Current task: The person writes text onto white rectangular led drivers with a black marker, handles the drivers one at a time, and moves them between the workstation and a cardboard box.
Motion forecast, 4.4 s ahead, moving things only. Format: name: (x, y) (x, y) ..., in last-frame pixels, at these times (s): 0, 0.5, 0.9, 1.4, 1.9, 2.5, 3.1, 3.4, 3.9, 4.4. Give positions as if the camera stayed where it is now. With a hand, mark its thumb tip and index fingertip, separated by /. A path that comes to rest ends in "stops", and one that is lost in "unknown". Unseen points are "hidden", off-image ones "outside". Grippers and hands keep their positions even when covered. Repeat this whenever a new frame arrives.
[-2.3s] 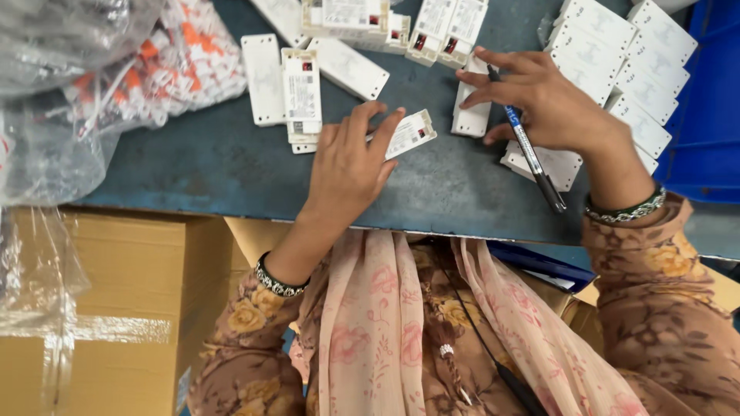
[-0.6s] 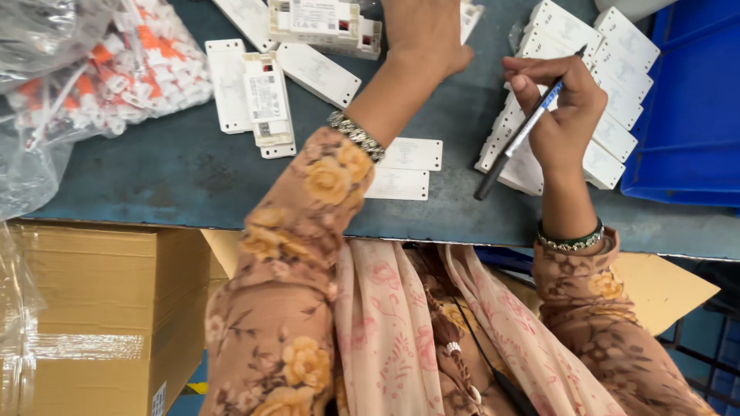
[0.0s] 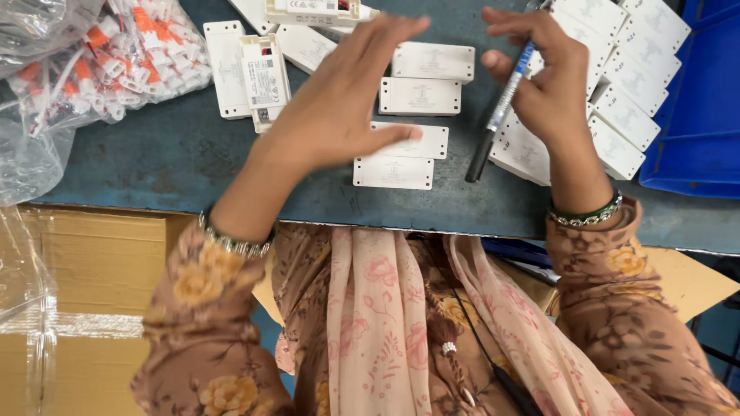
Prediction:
black marker with blue label: (504, 101) (449, 123) (499, 119) (480, 141) (550, 140) (485, 208) (482, 214) stops
white rectangular LED driver: (393, 172) (411, 173) (396, 167) (409, 166) (414, 175) stops
white rectangular LED driver: (409, 141) (425, 143) (411, 137) (422, 136) (426, 143) stops
white rectangular LED driver: (420, 96) (430, 107) (419, 104) (428, 102) (427, 110) stops
left hand: (412, 134)/(415, 23) (414, 187)/(391, 120) (371, 175)/(361, 101) (380, 90)/(389, 36) (376, 196)/(362, 157) (370, 189)/(368, 176) stops
right hand: (487, 54)/(498, 36) (428, 108)/(433, 82) (478, 64)/(478, 39) (475, 84)/(477, 47) (520, 112)/(478, 75) (402, 185)/(415, 183) stops

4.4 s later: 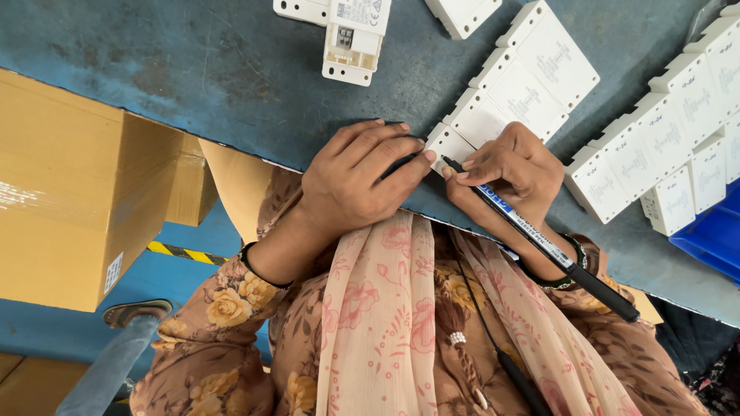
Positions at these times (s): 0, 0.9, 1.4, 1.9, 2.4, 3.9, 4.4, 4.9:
black marker with blue label: (538, 238) (537, 237) (543, 235) (544, 233) (541, 234) (574, 233) (592, 251) (596, 221)
right hand: (448, 172)/(470, 176) (447, 171)/(469, 175) (449, 172)/(469, 177) (451, 168)/(472, 174) (450, 167)/(473, 174) (482, 167)/(507, 184) (507, 167)/(533, 185) (502, 158)/(518, 161)

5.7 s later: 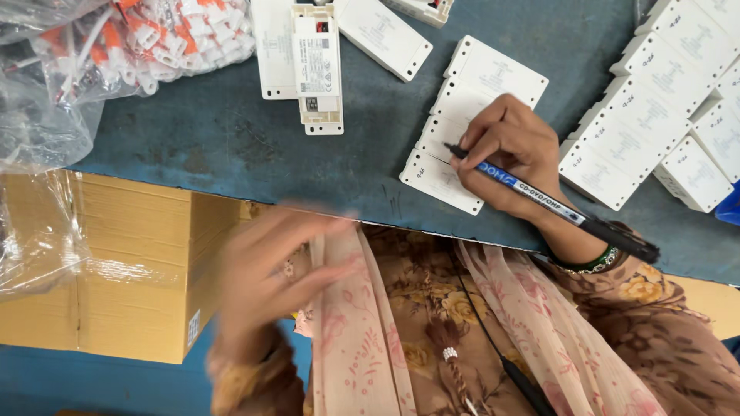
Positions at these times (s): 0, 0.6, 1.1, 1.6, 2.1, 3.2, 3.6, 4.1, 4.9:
black marker with blue label: (549, 202) (541, 212) (537, 205) (534, 205) (534, 206) (540, 200) (535, 204) stops
left hand: (350, 274)/(341, 216) (425, 210)/(409, 146) (425, 210)/(409, 150) stops
right hand: (452, 161)/(465, 161) (443, 176)/(459, 172) (442, 177)/(455, 172) (441, 172)/(457, 170) (438, 171)/(456, 169) (442, 172)/(457, 168) (440, 170)/(456, 168) (438, 168)/(458, 167) (441, 161)/(463, 164)

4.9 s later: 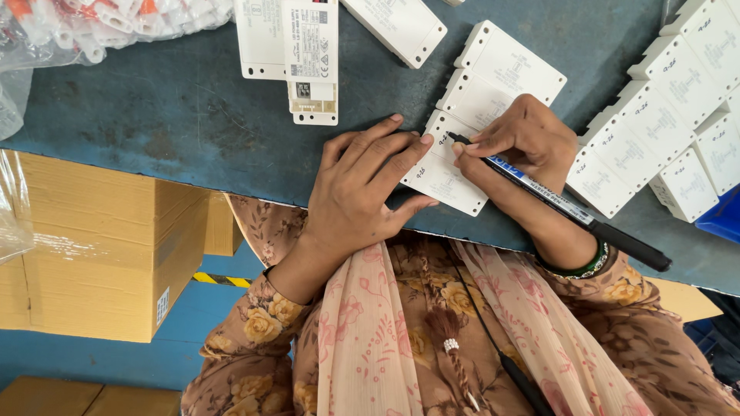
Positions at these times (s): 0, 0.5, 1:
black marker with blue label: (556, 200) (560, 202) (601, 160)
left hand: (436, 203)/(428, 139) (435, 203)/(427, 140) (461, 213)/(432, 105)
right hand: (457, 151)/(482, 156) (459, 156)/(483, 159) (496, 96)/(519, 107)

